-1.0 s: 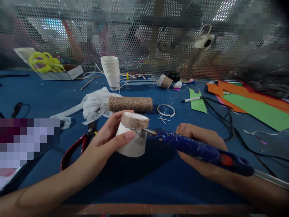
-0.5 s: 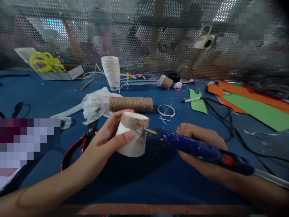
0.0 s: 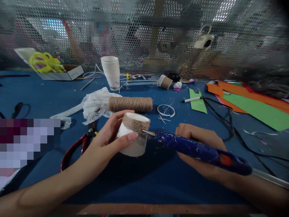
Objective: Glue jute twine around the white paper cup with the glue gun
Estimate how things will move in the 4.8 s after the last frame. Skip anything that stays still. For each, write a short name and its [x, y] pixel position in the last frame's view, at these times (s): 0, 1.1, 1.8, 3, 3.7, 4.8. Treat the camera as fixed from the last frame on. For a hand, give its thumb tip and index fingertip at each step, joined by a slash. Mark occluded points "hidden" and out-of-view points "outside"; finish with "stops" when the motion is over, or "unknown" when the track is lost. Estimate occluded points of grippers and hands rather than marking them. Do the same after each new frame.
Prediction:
white paper cup with jute band: [134, 134] [139, 138] [140, 139] [142, 144] [142, 146] [135, 162]
blue hot glue gun: [200, 150] [193, 138] [188, 130] [186, 127] [188, 129] [178, 107]
spool of jute twine: [131, 104] [131, 104] [131, 104] [131, 104] [131, 104] [131, 96]
left hand: [137, 130]/[134, 114] [143, 130]/[138, 116] [145, 132]/[139, 119] [148, 137]/[142, 124] [152, 144]/[146, 124] [136, 174]/[146, 132]
right hand: [173, 148]/[190, 153] [164, 139]/[170, 138] [159, 140]/[161, 138] [158, 135]/[160, 135] [160, 136]/[161, 134] [152, 113]/[152, 108]

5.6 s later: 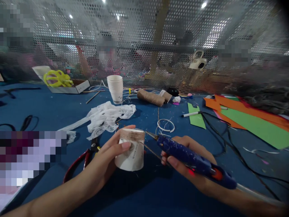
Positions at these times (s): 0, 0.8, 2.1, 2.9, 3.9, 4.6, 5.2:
white paper cup with jute band: [131, 149] [130, 151] [130, 152] [132, 151] [131, 148] [135, 152] [135, 156]
blue hot glue gun: [192, 158] [195, 166] [197, 167] [197, 171] [199, 161] [188, 147] [184, 143]
left hand: [133, 138]/[134, 129] [137, 157]/[136, 131] [135, 158]/[137, 132] [141, 157]/[135, 132] [141, 151]/[136, 133] [144, 151]/[135, 127] [142, 156]/[136, 134]
right hand: [168, 160]/[173, 158] [172, 165]/[186, 170] [176, 164]/[192, 169] [173, 166]/[190, 172] [173, 157]/[179, 163] [162, 153]/[171, 152] [160, 149]/[167, 152]

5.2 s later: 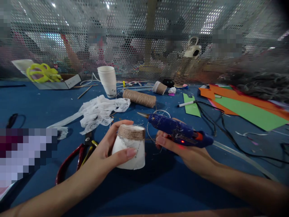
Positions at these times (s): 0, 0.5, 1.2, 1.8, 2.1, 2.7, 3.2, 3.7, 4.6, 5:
white paper cup with jute band: [130, 146] [131, 148] [136, 152] [137, 151] [135, 146] [130, 142] [126, 139] stops
blue hot glue gun: [178, 130] [177, 131] [174, 133] [176, 132] [177, 132] [182, 141] [190, 143] [187, 145] [188, 148] [189, 150]
left hand: [137, 146]/[130, 126] [139, 149]/[133, 126] [139, 153]/[138, 128] [140, 148]/[140, 126] [136, 136]/[136, 124] [139, 140]/[134, 125] [133, 137]/[133, 124] [127, 138]/[130, 127] [128, 137]/[130, 122] [128, 137]/[130, 123]
right hand: [155, 138]/[162, 141] [155, 139]/[162, 141] [153, 139]/[160, 138] [154, 138]/[163, 139] [154, 136]/[164, 139] [155, 145]/[160, 144] [165, 144]/[181, 149] [169, 148]/[181, 150] [170, 148]/[184, 151] [168, 150]/[185, 152]

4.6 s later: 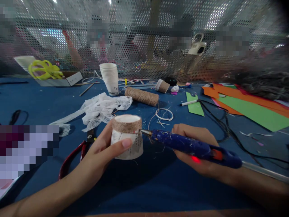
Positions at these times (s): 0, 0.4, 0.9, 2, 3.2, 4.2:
blue hot glue gun: [192, 147] [193, 149] [194, 154] [194, 155] [195, 153] [196, 153]
left hand: [131, 135]/[132, 119] [131, 135]/[132, 121] [138, 134]/[135, 123] [137, 137]/[134, 120] [129, 134]/[130, 119] [128, 137]/[131, 121]
right hand: [173, 147]/[188, 151] [171, 149]/[188, 151] [170, 152]/[189, 154] [170, 151]/[189, 154] [171, 151]/[190, 154] [172, 150]/[192, 153]

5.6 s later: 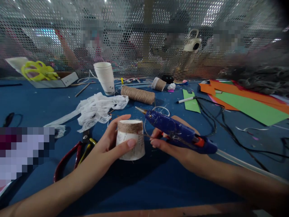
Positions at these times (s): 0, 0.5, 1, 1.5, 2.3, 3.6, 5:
white paper cup with jute band: [131, 140] [130, 144] [132, 145] [133, 147] [133, 148] [127, 141] [121, 134]
blue hot glue gun: [179, 131] [181, 128] [177, 126] [175, 127] [172, 127] [179, 139] [189, 148]
left hand: [136, 137]/[130, 118] [138, 140]/[129, 124] [138, 142]/[131, 125] [138, 145]/[131, 126] [137, 146]/[133, 125] [139, 142]/[135, 121] [126, 135]/[127, 118]
right hand: [150, 142]/[158, 138] [151, 136]/[162, 139] [150, 138]/[160, 138] [149, 138]/[161, 137] [149, 139]/[153, 137] [152, 146]/[159, 143] [166, 146]/[183, 149]

